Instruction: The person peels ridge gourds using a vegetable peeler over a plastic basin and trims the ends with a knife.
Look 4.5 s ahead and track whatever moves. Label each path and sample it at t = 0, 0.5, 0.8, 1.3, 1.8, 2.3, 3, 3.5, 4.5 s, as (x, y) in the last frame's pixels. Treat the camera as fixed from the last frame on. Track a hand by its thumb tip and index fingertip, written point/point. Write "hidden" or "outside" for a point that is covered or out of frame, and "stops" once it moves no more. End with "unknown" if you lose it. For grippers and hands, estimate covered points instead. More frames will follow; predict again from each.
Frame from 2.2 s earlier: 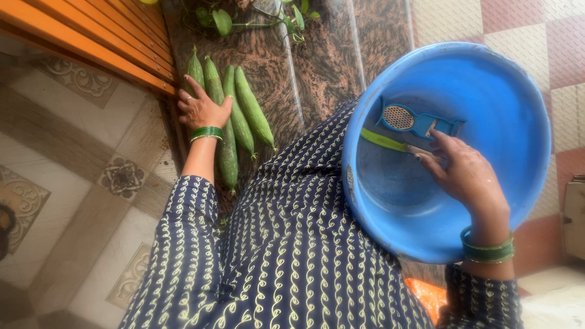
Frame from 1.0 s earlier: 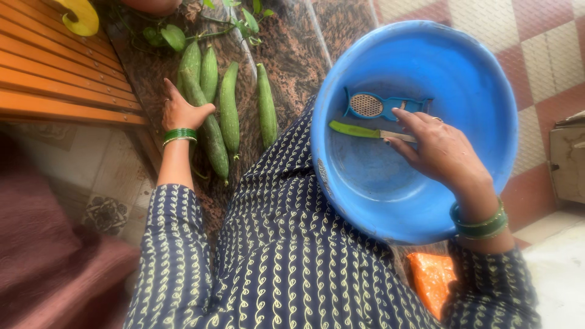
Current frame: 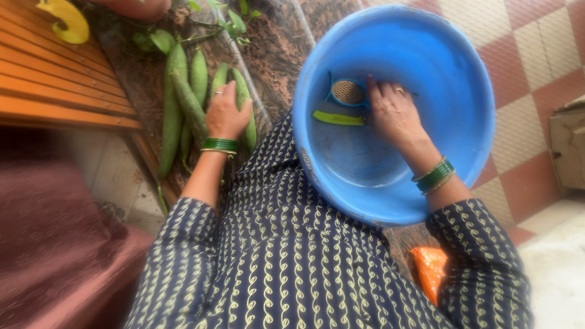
ridge gourd: (245, 108) (247, 101) (237, 86) (281, 18) (441, 63) (446, 80) (451, 79) (437, 72) (447, 68)
blue vegetable peeler with grater: (363, 94) (373, 83) (378, 96) (415, 90) (482, 107) (456, 118) (449, 108) (421, 130) (452, 111)
left hand: (249, 100)/(231, 79) (256, 110)/(232, 80) (249, 109)/(224, 78) (249, 28)/outside (390, 48)/(414, 54) (401, 66)/(414, 61) (402, 65)/(416, 60) (396, 60)/(408, 51) (398, 56)/(410, 50)
right hand: (375, 113)/(373, 74) (387, 107)/(394, 88) (404, 104)/(391, 98) (423, 101)/(425, 81) (496, 107)/(493, 99) (452, 130)/(441, 112) (437, 117)/(458, 77) (411, 142)/(432, 101) (437, 120)/(462, 77)

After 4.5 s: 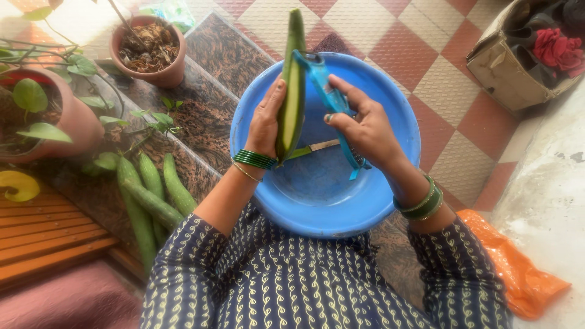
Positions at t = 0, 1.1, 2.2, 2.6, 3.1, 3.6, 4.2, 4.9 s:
ridge gourd: (292, 89) (250, 79) (273, 86) (252, 76) (287, 100) (259, 83) (295, 97) (291, 101)
blue vegetable peeler with grater: (335, 108) (316, 207) (314, 172) (319, 200) (325, 128) (308, 190) (332, 117) (327, 134)
left hand: (280, 85)/(292, 73) (234, 73)/(252, 67) (263, 77)/(276, 69) (235, 65)/(252, 59) (278, 82)/(296, 76) (244, 64)/(260, 67) (288, 86)/(296, 76) (281, 84)/(297, 87)
right hand: (330, 119)/(332, 78) (315, 223)/(301, 184) (310, 185)/(311, 143) (318, 216)/(306, 176) (322, 138)/(321, 99) (308, 205)/(303, 163) (314, 145)/(350, 91) (320, 149)/(322, 107)

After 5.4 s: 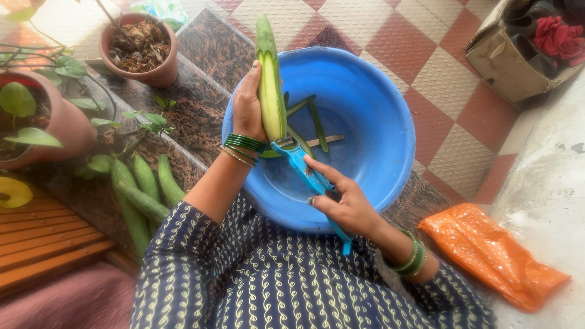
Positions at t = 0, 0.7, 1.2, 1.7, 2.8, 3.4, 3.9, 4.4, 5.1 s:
ridge gourd: (271, 80) (278, 93) (289, 99) (263, 75) (315, 106) (316, 88) (280, 76) (278, 74) (251, 56)
blue vegetable peeler with grater: (317, 186) (362, 174) (324, 136) (333, 202) (399, 116) (364, 139) (330, 152) (311, 157) (313, 189)
left hand: (254, 65)/(272, 68) (260, 66)/(287, 72) (283, 78)/(298, 83) (248, 54)/(266, 55) (237, 59)/(299, 71) (294, 101)/(303, 56) (264, 67)/(282, 56) (264, 68)/(272, 49) (225, 47)/(249, 38)
right hand: (312, 202)/(305, 157) (367, 184)/(348, 143) (318, 150)/(321, 106) (333, 218)/(319, 172) (386, 128)/(400, 93) (349, 152)/(369, 117) (324, 161)/(338, 116) (304, 170)/(308, 129) (312, 199)/(311, 159)

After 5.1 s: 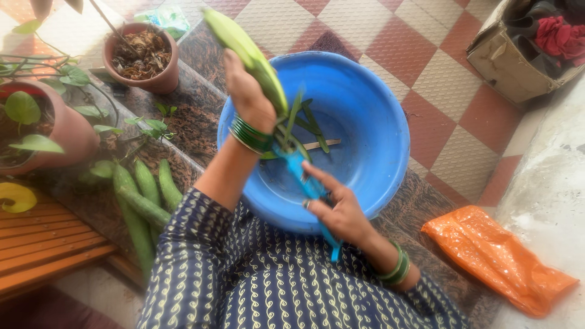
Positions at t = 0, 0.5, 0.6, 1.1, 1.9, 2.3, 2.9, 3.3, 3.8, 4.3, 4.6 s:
ridge gourd: (250, 62) (288, 78) (283, 73) (254, 65) (288, 82) (293, 84) (275, 74) (298, 88) (291, 78) (288, 90) (289, 82)
blue vegetable peeler with grater: (312, 190) (328, 141) (324, 146) (320, 189) (325, 137) (323, 156) (337, 155) (331, 122) (323, 176) (337, 149) (317, 167)
left hand: (224, 54)/(248, 45) (274, 64)/(297, 69) (268, 60)/(292, 63) (229, 48)/(260, 47) (280, 69)/(296, 77) (284, 70)/(299, 78) (263, 60)/(283, 61) (290, 78)/(307, 78) (283, 72)/(296, 70) (273, 69)/(297, 68) (281, 70)/(295, 66)
right hand: (311, 200)/(310, 160) (322, 152)/(326, 109) (316, 161)/(319, 117) (315, 211)/(309, 168) (319, 148)/(323, 106) (318, 169)/(320, 127) (332, 170)/(333, 129) (324, 133)/(333, 92) (322, 182)/(319, 144) (330, 166)/(332, 125) (310, 178)/(310, 138)

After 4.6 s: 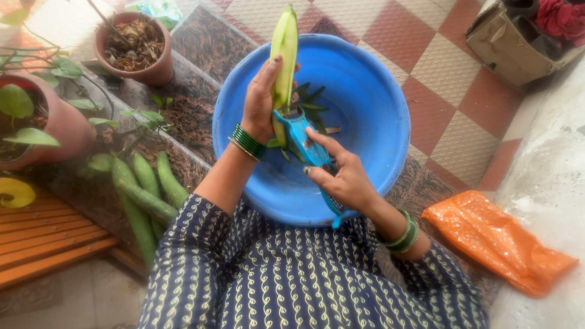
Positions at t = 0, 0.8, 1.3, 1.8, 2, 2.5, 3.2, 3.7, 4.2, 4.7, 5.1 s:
ridge gourd: (283, 73) (289, 80) (265, 73) (269, 77) (269, 74) (292, 91) (272, 76) (278, 83) (290, 72) (269, 63) (307, 81)
blue vegetable peeler with grater: (315, 160) (320, 150) (339, 169) (325, 172) (341, 170) (330, 98) (315, 178) (323, 170) (315, 161) (316, 194) (340, 105)
left hand: (275, 60)/(290, 56) (281, 69)/(293, 59) (251, 55)/(268, 50) (263, 63)/(268, 50) (252, 58)/(270, 55) (281, 73)/(300, 72) (260, 58)/(272, 52) (266, 60)/(273, 49) (282, 74)/(291, 60) (254, 58)/(265, 49) (292, 81)/(306, 68)
right hand: (309, 171)/(308, 131) (317, 166)/(317, 125) (333, 189)/(324, 148) (322, 180)/(311, 143) (343, 186)/(336, 141) (321, 113)/(329, 70) (310, 192)/(305, 153) (312, 167)/(309, 127) (298, 149)/(305, 121) (303, 193)/(291, 160) (317, 96)/(344, 58)

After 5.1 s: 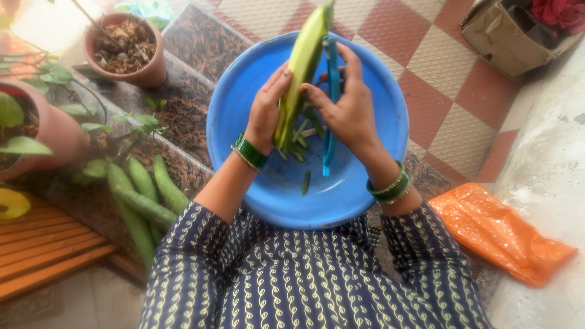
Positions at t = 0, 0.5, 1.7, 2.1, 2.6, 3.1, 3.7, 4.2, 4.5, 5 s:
ridge gourd: (300, 75) (293, 73) (267, 69) (281, 71) (273, 74) (283, 66) (263, 70) (260, 65) (258, 62) (282, 59)
blue vegetable peeler with grater: (333, 99) (344, 91) (324, 157) (311, 128) (307, 152) (309, 146) (307, 159) (313, 158) (311, 162) (310, 153)
left hand: (284, 75)/(299, 61) (281, 72)/(296, 57) (247, 54)/(270, 47) (273, 66)/(281, 54) (265, 58)/(272, 50) (277, 68)/(286, 55) (259, 67)/(271, 57) (259, 64)/(263, 49) (258, 63)/(260, 47) (277, 73)/(277, 53)
right hand: (310, 90)/(336, 50) (317, 70)/(340, 52) (306, 141)/(309, 122) (293, 115)/(304, 94) (273, 165)/(303, 118) (283, 145)/(305, 123) (286, 141)/(301, 134) (282, 132)/(297, 119) (286, 133)/(300, 130) (287, 127)/(299, 103)

